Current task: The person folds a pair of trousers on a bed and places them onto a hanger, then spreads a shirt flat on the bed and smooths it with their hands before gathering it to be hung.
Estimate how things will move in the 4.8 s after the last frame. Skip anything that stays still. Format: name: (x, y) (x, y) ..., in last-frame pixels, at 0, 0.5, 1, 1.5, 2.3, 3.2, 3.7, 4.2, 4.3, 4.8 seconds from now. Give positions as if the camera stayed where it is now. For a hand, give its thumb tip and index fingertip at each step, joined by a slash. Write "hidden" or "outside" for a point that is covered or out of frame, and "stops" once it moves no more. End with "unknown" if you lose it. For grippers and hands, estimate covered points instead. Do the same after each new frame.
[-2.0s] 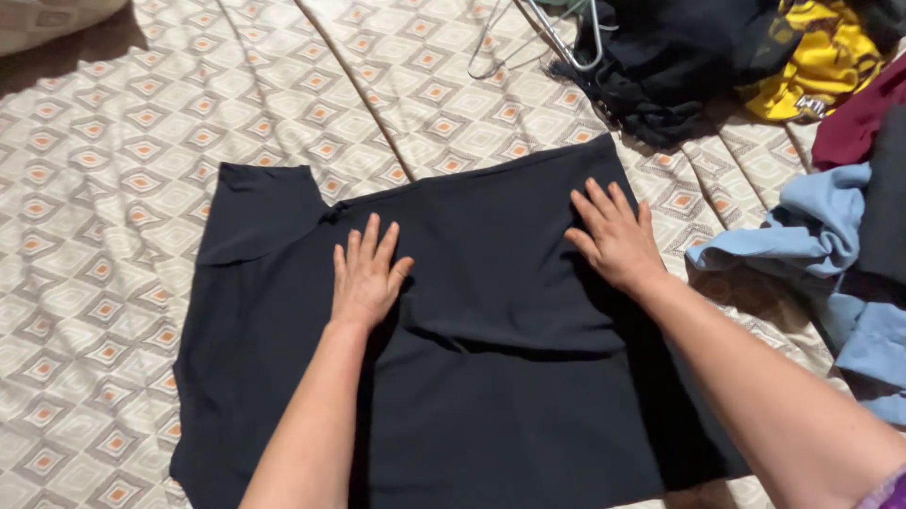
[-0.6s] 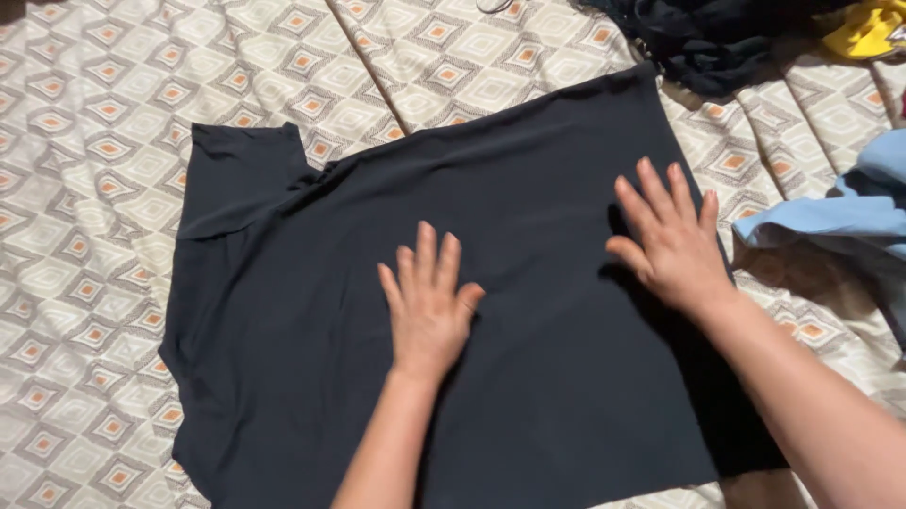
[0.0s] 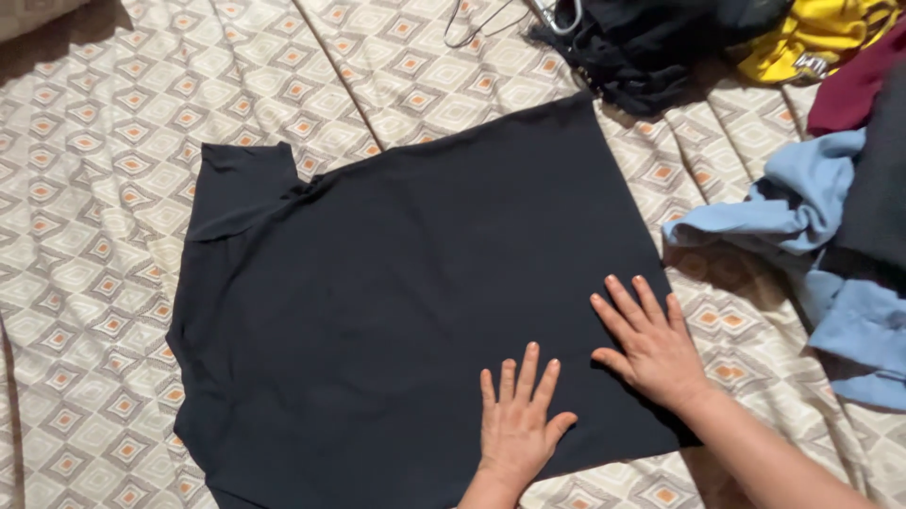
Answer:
black short-sleeved shirt: (418, 311) (433, 306) (433, 306) (433, 306) (433, 306) (433, 306) (433, 306) (433, 306) (433, 306) (436, 299)
grey plastic hanger: hidden outside outside outside outside outside outside outside outside (873, 146)
dark grey folded trousers: (875, 184) (875, 184) (875, 184) (875, 184) (875, 184) (875, 184) (875, 184) (875, 184) outside outside
left hand: (573, 419)/(552, 362) (573, 406)/(557, 356) (577, 403)/(561, 354) (574, 397)/(560, 349) (571, 400)/(558, 351) (572, 392)/(558, 344) (589, 352)/(579, 328) (689, 271)/(671, 243) (688, 271)/(666, 242) (656, 254)/(634, 220)
right hand: (593, 355)/(597, 298) (597, 350)/(601, 298) (602, 346)/(606, 297) (598, 341)/(601, 292) (594, 342)/(598, 293) (598, 337)/(602, 288) outside outside outside (838, 147)/(827, 132)

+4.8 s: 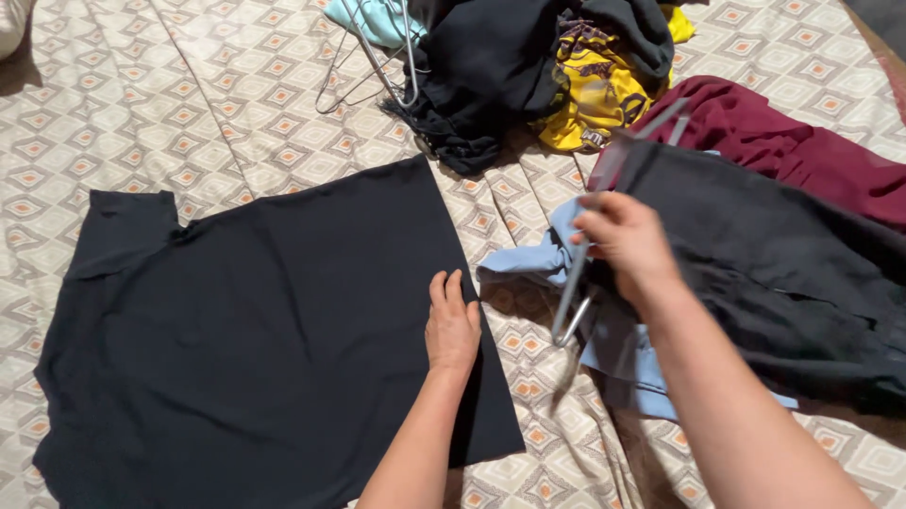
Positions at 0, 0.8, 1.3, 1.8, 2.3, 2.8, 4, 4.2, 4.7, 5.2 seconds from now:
black short-sleeved shirt: (266, 346) (254, 365) (230, 371) (240, 360) (236, 360) (230, 361) (211, 358) (214, 355) (205, 368) (206, 389)
grey plastic hanger: (602, 219) (337, 308) (301, 340) (326, 345) (330, 414) (324, 472) (255, 340) (268, 344) (322, 351) hidden
dark grey folded trousers: (764, 269) (576, 307) (509, 327) (497, 313) (478, 327) (468, 336) (433, 342) (439, 343) (428, 348) (433, 359)
left hand: (476, 304)/(456, 274) (351, 328)/(349, 320) (270, 373)/(241, 361) (315, 359)/(273, 345) (262, 367)/(239, 325) (235, 342)/(222, 287) (248, 448)/(264, 429) (215, 450)/(229, 436) outside outside
right hand: (582, 219)/(579, 206) (347, 378)/(337, 367) (311, 399)/(305, 389) (342, 387)/(341, 378) (351, 456)/(346, 450) outside (289, 364)/(287, 354) (301, 366)/(299, 356) (281, 368)/(287, 366) (282, 377)/(273, 375)

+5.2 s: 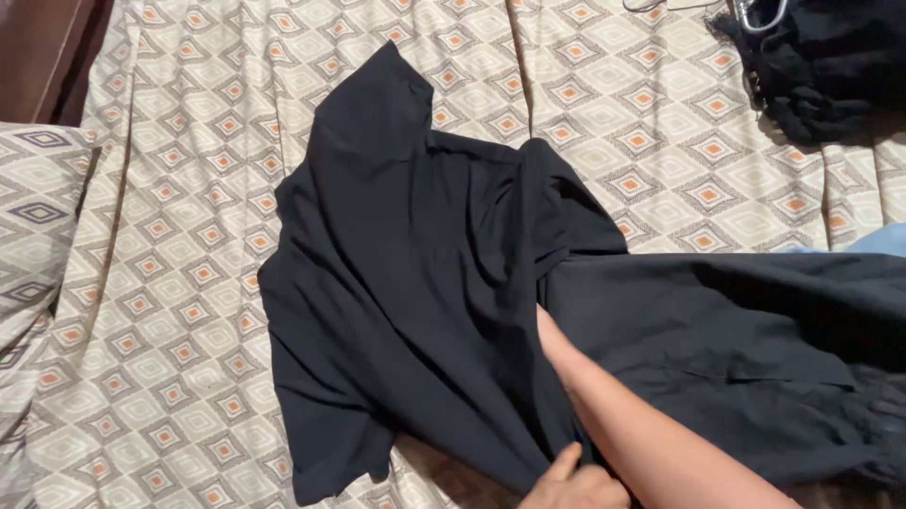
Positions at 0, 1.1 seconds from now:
dark grey folded trousers: (743, 361) (722, 336)
left hand: outside/(613, 499) (562, 329)/(558, 319)
right hand: (500, 298)/(487, 291) (512, 296)/(483, 263)

